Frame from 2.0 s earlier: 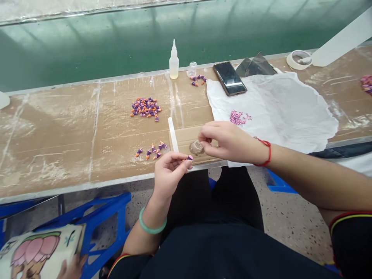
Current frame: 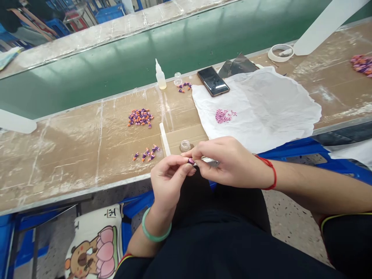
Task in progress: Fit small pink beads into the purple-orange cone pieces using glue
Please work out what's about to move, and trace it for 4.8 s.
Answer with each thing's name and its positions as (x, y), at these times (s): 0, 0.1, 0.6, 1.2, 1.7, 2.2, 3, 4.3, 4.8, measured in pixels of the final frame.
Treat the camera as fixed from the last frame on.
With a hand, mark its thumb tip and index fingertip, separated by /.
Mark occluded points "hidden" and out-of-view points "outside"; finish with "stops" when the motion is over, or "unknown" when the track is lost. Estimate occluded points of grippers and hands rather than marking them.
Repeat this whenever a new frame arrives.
purple-orange cone piece: (191, 161) (191, 161) (186, 157) (135, 161) hidden hidden hidden hidden hidden
purple-orange cone piece: hidden hidden hidden hidden hidden hidden (161, 144) (222, 168) (211, 176)
left hand: (192, 163)/(188, 163) (192, 163)/(188, 162) (190, 160)/(186, 156) (133, 162)/(134, 163) (145, 128)/(145, 130) (150, 129)/(152, 126) (165, 146)/(160, 144) (231, 155)/(228, 139) (217, 169)/(217, 165)
right hand: (195, 160)/(200, 168) (196, 160)/(200, 169) (204, 144)/(202, 147) (187, 193)/(181, 182) (191, 165)/(185, 161) (213, 167)/(212, 170) (240, 115)/(238, 117) (225, 139)/(228, 142) unknown

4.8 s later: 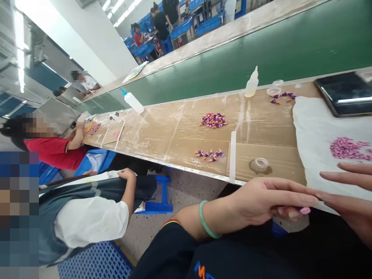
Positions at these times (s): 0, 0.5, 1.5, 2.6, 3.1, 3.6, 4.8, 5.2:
purple-orange cone piece: (303, 210) (303, 213) (279, 197) (269, 196) (265, 200) hidden (237, 165) (251, 173)
small pink bead: hidden hidden (304, 197) (299, 199) (295, 198) (280, 183) hidden (261, 172)
left hand: (327, 207)/(319, 203) (333, 208)/(307, 205) (300, 200)/(292, 207) (291, 195)/(289, 205) (287, 196)/(288, 208) (262, 175)/(255, 182) (245, 167)/(241, 166) (256, 179)/(253, 174)

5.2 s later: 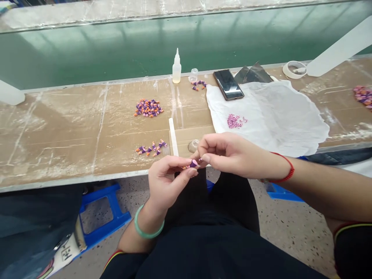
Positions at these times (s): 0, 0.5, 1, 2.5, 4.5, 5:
purple-orange cone piece: (192, 164) (208, 175) (216, 176) (221, 181) (201, 156) (204, 150)
small pink bead: (199, 160) (214, 173) hidden hidden hidden hidden
left hand: (197, 169)/(194, 165) (213, 180)/(209, 175) (219, 182)/(218, 177) (223, 186)/(218, 180) (201, 157)/(195, 155) (200, 151)/(206, 153)
right hand: (200, 161)/(207, 163) (218, 172)/(223, 179) (226, 173)/(228, 182) (236, 177)/(243, 189) (195, 186)/(189, 182) (193, 186)/(181, 178)

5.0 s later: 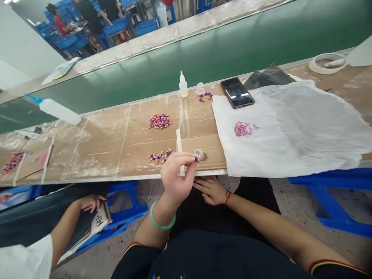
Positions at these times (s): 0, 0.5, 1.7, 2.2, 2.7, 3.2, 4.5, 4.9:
purple-orange cone piece: (196, 159) (157, 161) hidden hidden hidden hidden hidden hidden
purple-orange cone piece: hidden hidden hidden (158, 151) (202, 180) (201, 179) (222, 188) (213, 183)
left hand: (194, 160)/(196, 162) (159, 161)/(159, 163) (151, 129)/(151, 129) (162, 151)/(159, 150) (203, 179)/(200, 180) (203, 172)/(199, 180) (223, 185)/(224, 183) (222, 178)/(213, 180)
right hand: (203, 194)/(190, 185) (206, 183)/(198, 178) (219, 179)/(215, 176) (280, 156)/(271, 153) (254, 136)/(252, 137) (248, 135)/(247, 137) unknown

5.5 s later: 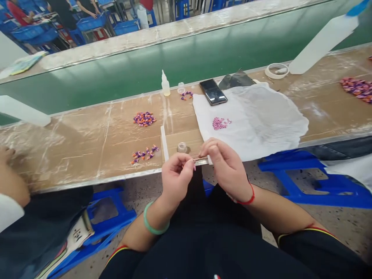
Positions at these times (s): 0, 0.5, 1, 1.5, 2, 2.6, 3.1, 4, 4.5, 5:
purple-orange cone piece: (194, 167) (195, 170) (181, 166) (171, 155) (167, 152) (172, 156) (175, 158) (176, 157) (166, 153) hidden
small pink bead: hidden (195, 162) (189, 156) hidden hidden (177, 154) (180, 157) hidden hidden hidden
left hand: (193, 159)/(193, 167) (198, 163)/(194, 171) (182, 157)/(182, 161) (173, 154)/(171, 156) (172, 153)/(169, 153) (173, 159)/(170, 156) (178, 161)/(174, 158) (179, 160)/(175, 158) (167, 155)/(166, 155) (146, 129)/(148, 127)
right hand: (205, 149)/(199, 157) (200, 164)/(203, 169) (192, 154)/(196, 158) (183, 144)/(188, 146) (180, 144)/(184, 146) (177, 155)/(180, 158) (181, 156)/(182, 161) (182, 156)/(182, 162) (201, 140)/(196, 143) (207, 138)/(202, 142)

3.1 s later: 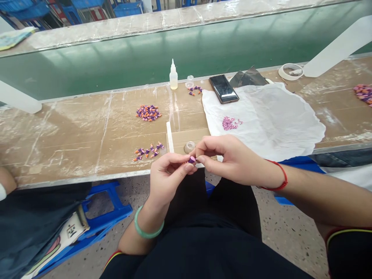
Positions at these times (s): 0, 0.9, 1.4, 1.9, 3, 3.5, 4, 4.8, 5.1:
purple-orange cone piece: (192, 160) (193, 160) (176, 153) hidden hidden hidden hidden hidden hidden
purple-orange cone piece: hidden hidden hidden hidden (188, 159) (189, 171) (219, 168) (222, 178) (216, 179)
left hand: (195, 165)/(190, 160) (197, 164)/(191, 161) (176, 155)/(175, 154) (151, 124)/(152, 122) (190, 157)/(187, 158) (193, 163)/(189, 171) (223, 160)/(218, 143) (234, 168)/(225, 164) (228, 170)/(220, 169)
right hand: (198, 159)/(198, 164) (200, 159)/(199, 166) (219, 142)/(212, 145) (222, 140)/(216, 143) (229, 131)/(228, 133) (226, 130)/(227, 134) (230, 137)/(232, 142) (229, 154)/(216, 159) (226, 161)/(217, 170)

